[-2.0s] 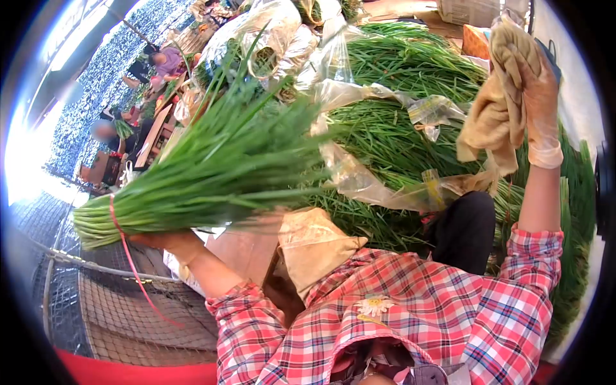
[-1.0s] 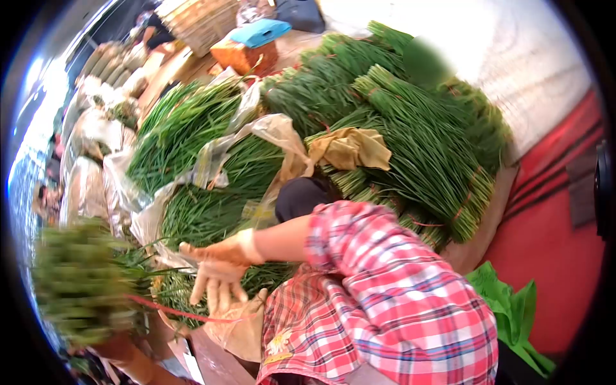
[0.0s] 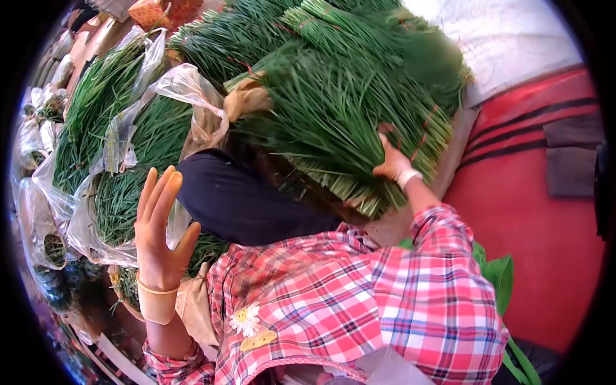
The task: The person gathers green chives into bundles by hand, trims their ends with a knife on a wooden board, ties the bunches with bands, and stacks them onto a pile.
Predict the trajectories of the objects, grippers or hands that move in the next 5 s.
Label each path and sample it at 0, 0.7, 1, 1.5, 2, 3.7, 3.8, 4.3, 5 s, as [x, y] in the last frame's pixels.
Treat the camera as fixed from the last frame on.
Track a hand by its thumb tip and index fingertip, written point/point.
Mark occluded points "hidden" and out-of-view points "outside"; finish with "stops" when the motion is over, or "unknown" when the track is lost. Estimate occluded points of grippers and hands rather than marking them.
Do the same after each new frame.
chive bundle tied with red band: [342, 123] [338, 127] [349, 107] [341, 116] [345, 98] [338, 126] [342, 126] [341, 124] [343, 121]
tan cloth rag: [246, 99] [246, 99] [246, 99] [246, 99] [246, 99] [149, 182] [155, 183] [153, 200] [150, 217]
left hand: [186, 229]/[175, 179] [177, 248]/[152, 208] [180, 243]/[160, 209] [171, 255]/[150, 224] [157, 256]/[136, 230] [124, 192]/[122, 174] [127, 194]/[129, 176] [129, 212]/[129, 196] [129, 231]/[129, 212]
right hand: [377, 174]/[385, 135] [323, 184]/[323, 180] [335, 143]/[336, 133] [315, 159]/[310, 147] [306, 91]/[306, 84] [355, 179]/[350, 184] [363, 172]/[361, 177] [347, 173]/[342, 178] [326, 134]/[323, 137]

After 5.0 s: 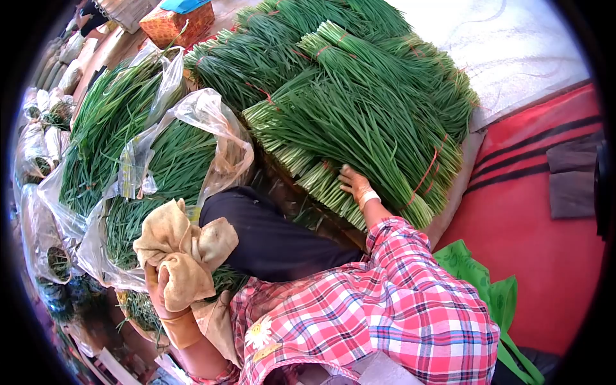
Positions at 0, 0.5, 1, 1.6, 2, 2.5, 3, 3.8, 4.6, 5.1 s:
chive bundle tied with red band: [361, 152] [365, 140] [360, 147] [364, 157] [362, 155] [363, 172] [366, 158] [370, 142] [364, 142] [364, 142]
tan cloth rag: [183, 252] [184, 254] [173, 255] [173, 251] [174, 246] [178, 251] [181, 259] [186, 263] [207, 155] [325, 123]
left hand: [160, 266]/[155, 244] [162, 267]/[157, 246] [152, 271]/[144, 252] [152, 269]/[142, 252] [151, 260]/[152, 245] [155, 264]/[150, 247] [160, 273]/[156, 254] [170, 274]/[168, 261] [155, 250]/[141, 193] [151, 338]/[142, 322]
right hand: [345, 165]/[340, 167] [321, 147]/[326, 136] [327, 170]/[322, 156] [390, 200]/[380, 207] [403, 197]/[391, 199] [404, 201]/[381, 210] [381, 172]/[364, 180] [329, 109]/[318, 118] [201, 152]/[189, 146] [332, 156]/[327, 134]

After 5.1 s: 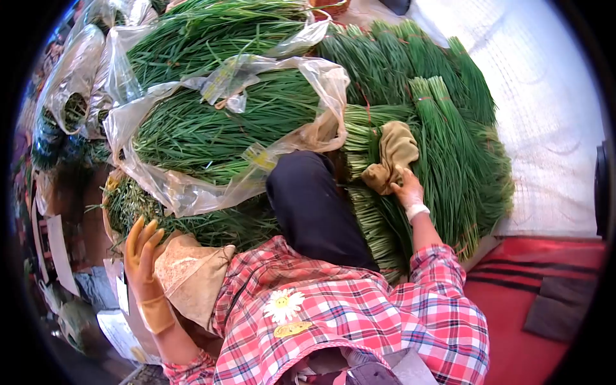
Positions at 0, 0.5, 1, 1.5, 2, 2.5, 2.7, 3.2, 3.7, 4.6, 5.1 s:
tan cloth rag: [392, 156] [393, 156] [418, 141] stops
red tying band: hidden hidden hidden hidden hidden [196, 351] [161, 313] [166, 309] [138, 313] stops
loose bunch of green chives: hidden hidden hidden hidden hidden hidden hidden hidden hidden [166, 150] [177, 158]
left hand: [144, 241]/[139, 220] [162, 320]/[159, 314] [212, 335]/[206, 331] [238, 354]/[244, 355] [261, 353]/[263, 353] [177, 365]/[177, 363] [143, 324]/[144, 321] [139, 317]/[135, 315] [117, 204]/[118, 183] [88, 172]/[91, 163] [110, 197]/[106, 188]
right hand: [392, 185]/[398, 166] [373, 150]/[376, 131] [360, 149]/[354, 144] [355, 70]/[350, 62] [176, 203]/[174, 188] [182, 217]/[179, 205] [194, 225]/[192, 214] [184, 172]/[178, 159] [153, 154]/[138, 122] [169, 171]/[155, 161] [159, 182]/[153, 175]

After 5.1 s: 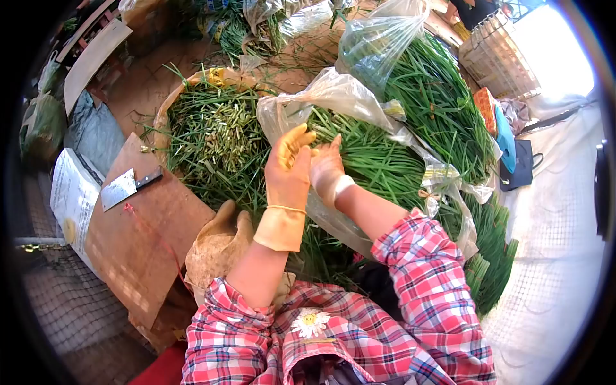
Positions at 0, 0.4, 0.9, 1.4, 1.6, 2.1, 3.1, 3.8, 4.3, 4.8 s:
loose bunch of green chives: [351, 171] [363, 171] [451, 181] [393, 212] [380, 213] [359, 204] [303, 304] [298, 274] [282, 291] [222, 326]
left hand: [304, 147]/[302, 128] [302, 184]/[302, 168] [364, 212]/[356, 191] [406, 208]/[387, 156] [387, 200]/[366, 161] [370, 202]/[353, 172] [223, 236]/[257, 192] [253, 321]/[267, 252] [295, 337]/[287, 310] outside/[208, 356]
right hand: [314, 165]/[308, 147] [329, 170]/[322, 135] [443, 181]/[461, 139] [416, 213]/[398, 172] [387, 201]/[361, 164] [364, 167]/[359, 158] [325, 350]/[296, 325] [314, 274]/[306, 260] [336, 292]/[323, 250] [288, 224]/[287, 225]

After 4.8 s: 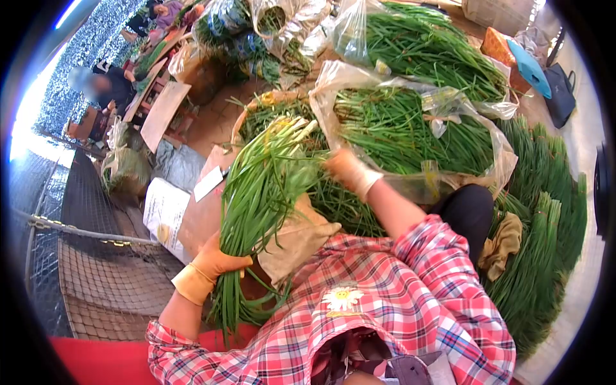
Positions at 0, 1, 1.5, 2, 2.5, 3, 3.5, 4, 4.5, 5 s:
loose bunch of green chives: [258, 197] [273, 223] [284, 215] [286, 217] [284, 215] [287, 221] [268, 222] [271, 231] [278, 229] [272, 234]
left hand: [250, 262]/[248, 235] [269, 274]/[270, 253] [278, 269]/[278, 247] [276, 269]/[273, 241] [250, 253]/[247, 222] [254, 262]/[249, 229] [249, 264]/[237, 237] [256, 264]/[243, 230] [257, 267]/[244, 241] [260, 264]/[246, 234]
right hand: [327, 166]/[327, 169] [285, 199]/[287, 194] [307, 163]/[312, 169] [326, 156]/[322, 160] [333, 164]/[330, 165] [374, 134]/[374, 136] [344, 178]/[338, 157] [285, 189]/[276, 184] [322, 156]/[318, 153] [285, 219]/[277, 202]

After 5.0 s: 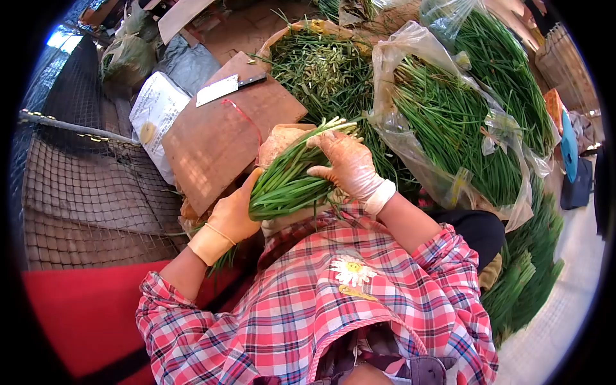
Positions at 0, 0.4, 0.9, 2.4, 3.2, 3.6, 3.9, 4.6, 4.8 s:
loose bunch of green chives: [291, 178] [285, 179] [296, 175] [303, 165] [302, 165] [313, 170] [328, 172] [319, 175] [322, 174]
left hand: [262, 209]/[257, 167] [261, 215]/[252, 166] [263, 222]/[253, 185] [271, 239]/[280, 232] [278, 230]/[284, 240] [281, 231]/[293, 230] [301, 235]/[309, 225] [272, 240]/[296, 230] [285, 241]/[298, 230]
right hand: [313, 167]/[312, 143] [310, 167]/[314, 151] [424, 95]/[409, 86] [332, 161]/[331, 148] [320, 151]/[313, 151] [417, 105]/[406, 98] [351, 136]/[362, 119] [392, 107]/[387, 106] [386, 108]/[383, 104]

